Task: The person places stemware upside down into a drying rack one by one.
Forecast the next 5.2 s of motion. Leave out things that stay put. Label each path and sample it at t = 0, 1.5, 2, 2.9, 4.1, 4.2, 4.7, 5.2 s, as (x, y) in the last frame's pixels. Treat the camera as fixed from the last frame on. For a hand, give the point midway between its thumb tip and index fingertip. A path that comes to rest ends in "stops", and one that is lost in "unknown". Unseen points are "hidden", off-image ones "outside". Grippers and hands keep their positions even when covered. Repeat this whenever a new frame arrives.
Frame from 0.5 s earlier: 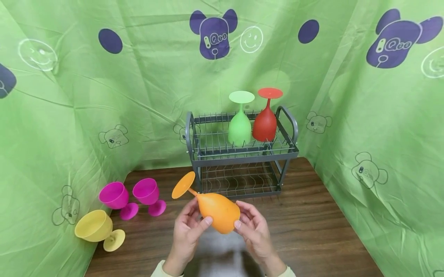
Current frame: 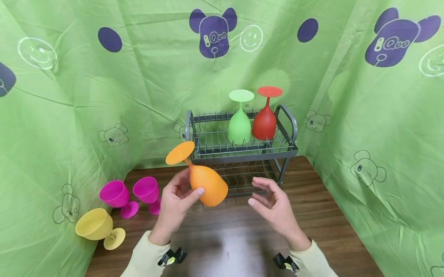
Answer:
orange plastic wine glass: (204, 181) (210, 118) (212, 123) stops
left hand: (197, 180) (207, 113) (210, 119) (210, 122) (176, 153) (172, 162) (135, 203) (96, 237)
right hand: (252, 192) (290, 137) (290, 138) (290, 138) (285, 159) (281, 165) (255, 193) (234, 218)

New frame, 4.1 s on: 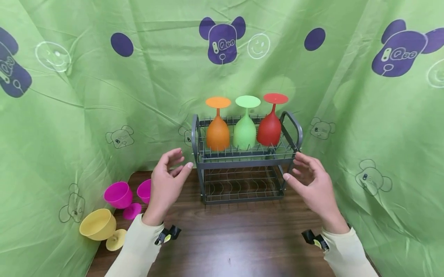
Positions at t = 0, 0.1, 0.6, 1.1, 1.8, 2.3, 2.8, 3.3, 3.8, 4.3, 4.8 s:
yellow plastic wine glass: (102, 228) (102, 228) (102, 228) (102, 228) (105, 226) (108, 225) (118, 218) (152, 210) (186, 218) (205, 233) (213, 235)
left hand: (183, 156) (179, 165) (141, 204) (101, 236) (98, 232) (100, 232) (110, 225) (142, 218) (179, 224) (202, 236) (209, 239)
right hand: (290, 165) (286, 171) (259, 198) (238, 222) (239, 232) (240, 232) (237, 231) (232, 226) (222, 227) (219, 231) (221, 233)

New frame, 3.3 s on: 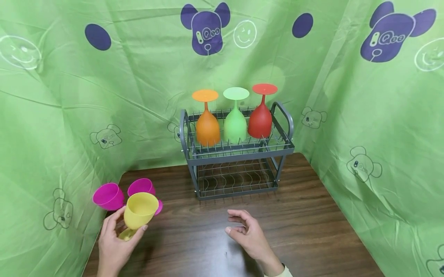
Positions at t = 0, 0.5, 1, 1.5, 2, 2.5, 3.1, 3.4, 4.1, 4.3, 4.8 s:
yellow plastic wine glass: (139, 213) (175, 219) (196, 233) (204, 235) (203, 226) (209, 212) (209, 214) (206, 216) (210, 208) (214, 203) (226, 191)
left hand: (132, 220) (171, 224) (195, 235) (202, 237) (202, 229) (190, 217) (201, 215) (201, 219) (206, 211) (211, 203) (226, 193)
right hand: (226, 222) (215, 224) (212, 229) (214, 231) (217, 227) (228, 217) (227, 221) (225, 224) (238, 209) (246, 199) (278, 163)

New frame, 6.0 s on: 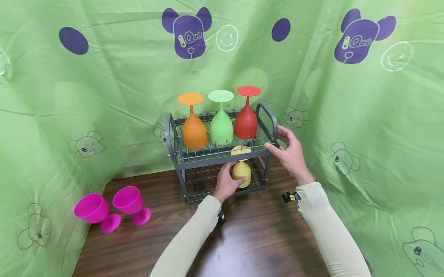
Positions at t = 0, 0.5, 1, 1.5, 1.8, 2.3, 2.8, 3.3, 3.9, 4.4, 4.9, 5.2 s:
yellow plastic wine glass: (241, 171) (247, 172) stops
left hand: (242, 171) (248, 173) (249, 175) (250, 176) (248, 177) (238, 178) (223, 189) (180, 202) (136, 213) (126, 211) stops
right hand: (272, 134) (272, 135) (271, 136) (272, 136) (272, 136) (272, 136) (275, 151) (257, 189) (236, 213) (219, 227) (215, 236) (215, 234)

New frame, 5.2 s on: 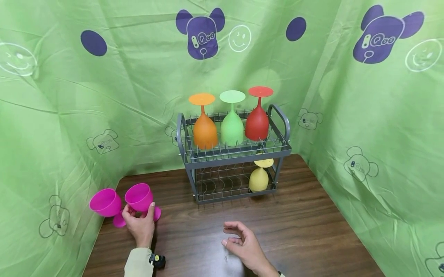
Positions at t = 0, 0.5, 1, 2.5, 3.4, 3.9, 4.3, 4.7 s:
pink plastic wine glass: (141, 200) (145, 202) (169, 208) (209, 231) (213, 213) (217, 210) (215, 215) (215, 215)
left hand: (138, 205) (142, 207) (163, 213) (206, 236) (200, 225) (205, 217) (209, 218) (211, 218)
right hand: (223, 234) (226, 230) (229, 221) (215, 229) (228, 212) (233, 212) (231, 217) (231, 217)

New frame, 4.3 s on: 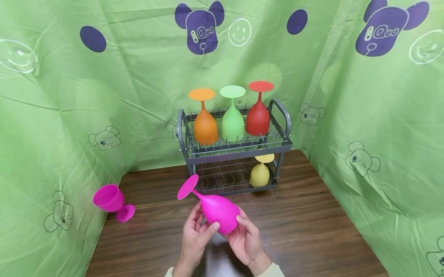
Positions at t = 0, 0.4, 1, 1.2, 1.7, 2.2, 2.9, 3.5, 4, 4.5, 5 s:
pink plastic wine glass: (216, 210) (216, 210) (219, 203) (220, 200) (224, 190) (230, 177) (237, 174) stops
left hand: (210, 213) (212, 213) (215, 204) (217, 201) (222, 191) (229, 177) (236, 175) (236, 178) (236, 179) (231, 180) (222, 185)
right hand: (232, 212) (232, 212) (245, 201) (256, 193) (286, 159) (288, 135) (285, 134) (285, 134) (285, 134) (285, 137) (286, 154)

